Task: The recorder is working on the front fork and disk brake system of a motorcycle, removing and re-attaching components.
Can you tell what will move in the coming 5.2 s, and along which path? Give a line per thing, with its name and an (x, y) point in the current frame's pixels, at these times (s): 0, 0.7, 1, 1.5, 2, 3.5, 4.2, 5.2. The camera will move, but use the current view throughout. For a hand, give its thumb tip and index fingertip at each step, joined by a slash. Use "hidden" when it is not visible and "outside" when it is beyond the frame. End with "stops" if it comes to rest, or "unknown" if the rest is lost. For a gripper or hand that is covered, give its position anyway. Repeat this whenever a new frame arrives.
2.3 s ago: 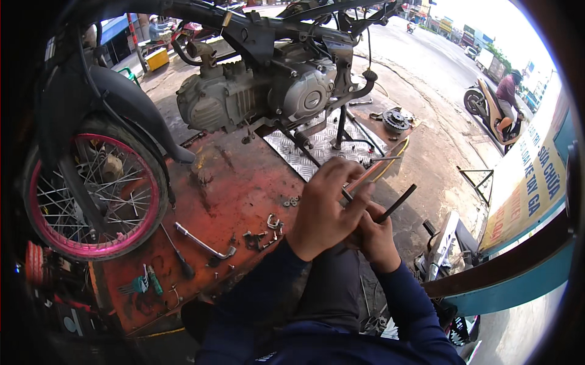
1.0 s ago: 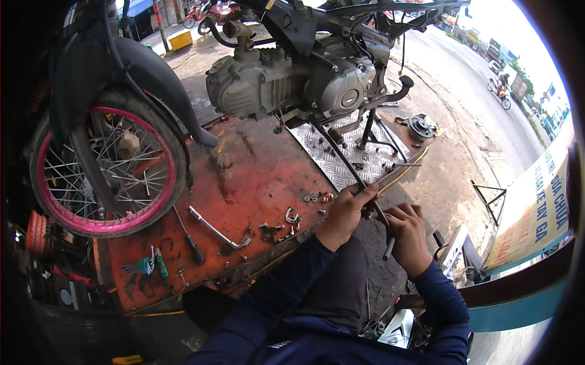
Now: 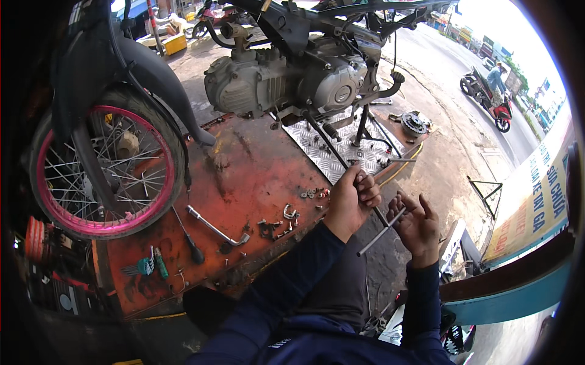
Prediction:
long black T-handle socket wrench: (356, 180) (355, 179) (358, 175) (357, 179) (355, 179) (351, 174) (358, 201) (349, 176)
left hand: (360, 160)/(359, 177) (358, 147)/(354, 170) (358, 151)/(355, 170) (356, 147)/(350, 167) (348, 143)/(343, 163) (286, 119)/(275, 123) (302, 120)/(280, 108) (299, 120)/(296, 113)
right hand: (421, 198)/(406, 194) (362, 248)/(355, 234) (383, 229)/(381, 217) (392, 242)/(390, 216) (396, 247)/(403, 237) (370, 224)/(379, 191) (405, 233)/(397, 234) (392, 218)/(381, 215)

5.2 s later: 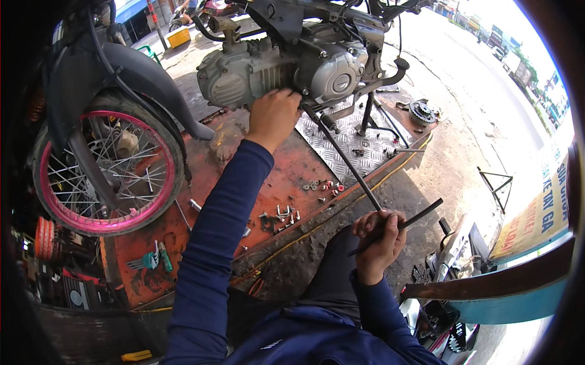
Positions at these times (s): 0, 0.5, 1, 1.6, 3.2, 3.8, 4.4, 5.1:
long black T-handle socket wrench: (351, 169) (355, 165) (351, 167) (337, 214) (384, 257) (378, 266) stops
pair of thin T-handle wrenches: hidden hidden hidden hidden (371, 275) (371, 275) (371, 275) (347, 260)
small metal bolt: hidden hidden hidden (298, 173) (306, 183) (400, 255) (311, 268) (280, 278)
left hand: (300, 110)/(297, 102) (301, 109)/(298, 102) (300, 118)/(296, 107) (289, 176)/(301, 166) (307, 185)/(304, 188) (399, 254)/(397, 256) (310, 270)/(310, 266) (282, 277)/(282, 276)
right hand: (396, 216)/(385, 212) (404, 207)/(394, 194) (376, 224)/(372, 202) (358, 249)/(363, 251) (383, 270)/(387, 269) (398, 266)/(404, 257) (393, 291)/(394, 294) (344, 281)/(351, 282)

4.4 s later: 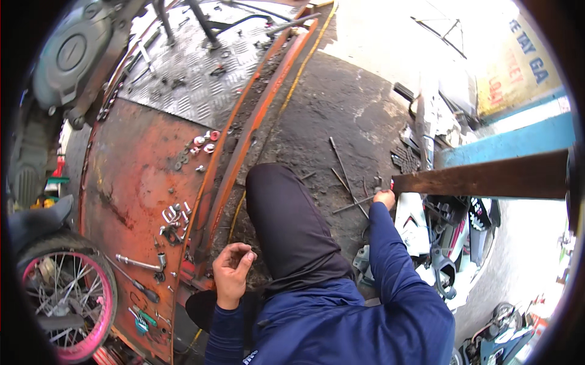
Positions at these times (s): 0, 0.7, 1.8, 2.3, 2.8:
pair of thin T-handle wrenches: (347, 190) (315, 191) (156, 280) (155, 279) (160, 275)
small metal bolt: (251, 250) (232, 274) hidden hidden hidden
left hand: (251, 253)/(249, 248) (233, 272)/(234, 270) (151, 321)/(147, 309) (159, 314)/(153, 310) (261, 285)/(256, 270)
right hand: (379, 189)/(383, 191) (320, 208)/(329, 203) (158, 269)/(153, 264) (157, 266)/(150, 264) (231, 264)/(232, 260)

